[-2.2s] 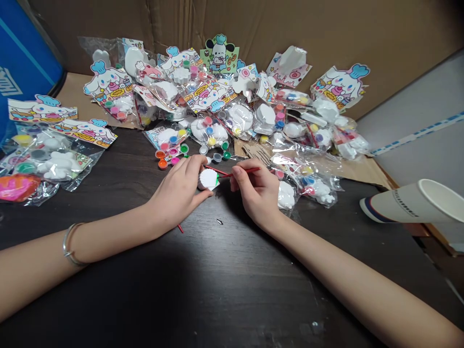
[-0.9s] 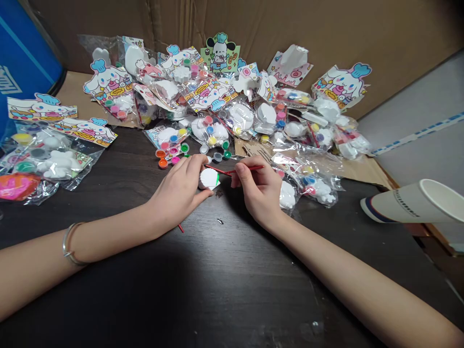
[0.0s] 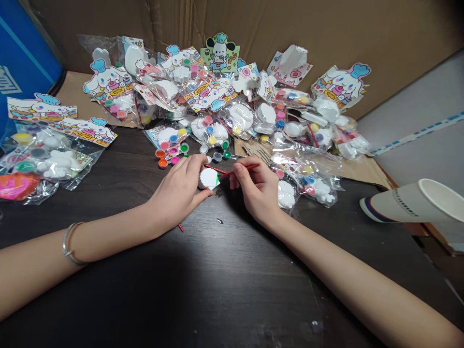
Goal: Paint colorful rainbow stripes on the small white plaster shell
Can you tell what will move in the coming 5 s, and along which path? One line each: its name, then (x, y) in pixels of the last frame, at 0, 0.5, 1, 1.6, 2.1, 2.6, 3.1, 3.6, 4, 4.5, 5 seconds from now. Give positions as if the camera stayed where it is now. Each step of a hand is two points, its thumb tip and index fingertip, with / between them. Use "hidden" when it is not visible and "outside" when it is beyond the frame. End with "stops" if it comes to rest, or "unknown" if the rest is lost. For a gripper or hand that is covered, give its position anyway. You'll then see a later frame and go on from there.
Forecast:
right hand: (234, 164)/(233, 172) (232, 171)/(231, 180) (230, 172)/(232, 182) (232, 173)/(232, 182) (234, 169)/(234, 180) (234, 169)/(233, 180) (235, 166)/(234, 176) stops

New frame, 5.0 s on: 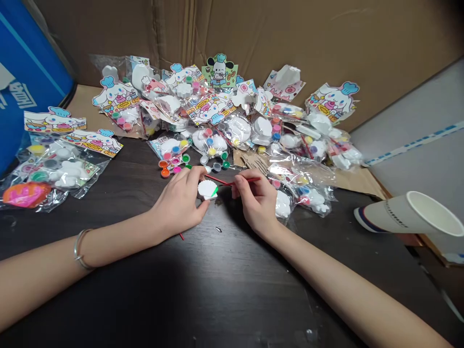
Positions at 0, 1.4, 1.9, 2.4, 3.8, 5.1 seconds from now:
thin red paintbrush: (239, 183) (182, 153) (182, 155) (222, 142) (237, 178) (447, 207)
left hand: (204, 198)/(206, 178) (197, 213)/(213, 221) (198, 213)/(213, 221) (185, 196)/(196, 178) (204, 203)/(203, 172) (205, 197)/(207, 172)
right hand: (234, 178)/(233, 185) (177, 151)/(179, 160) (177, 153)/(178, 161) (218, 133)/(220, 145) (237, 170)/(238, 181) (436, 197)/(433, 205)

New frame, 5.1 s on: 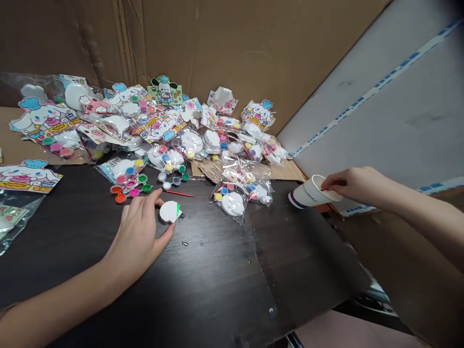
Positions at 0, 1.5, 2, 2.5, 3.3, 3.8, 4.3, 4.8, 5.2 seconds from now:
thin red paintbrush: (330, 186) hidden (344, 180) (342, 180) (328, 187) (331, 185) (331, 185) (327, 183) (328, 181)

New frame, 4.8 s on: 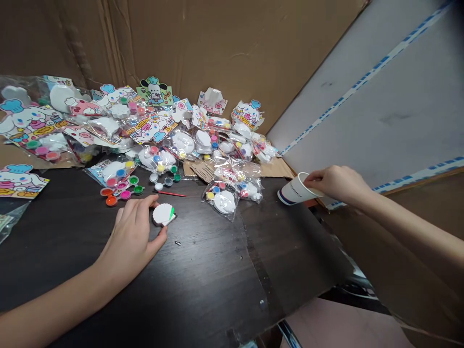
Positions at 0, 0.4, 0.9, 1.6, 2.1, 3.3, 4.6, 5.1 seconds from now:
thin red paintbrush: (313, 180) (314, 178) (313, 179) (327, 176) (321, 176) (331, 175) hidden hidden
right hand: (306, 179)/(309, 184) (304, 180)/(308, 185) (304, 180)/(306, 185) (329, 170)/(343, 175) (323, 170)/(329, 175) (341, 169)/(339, 176) unknown

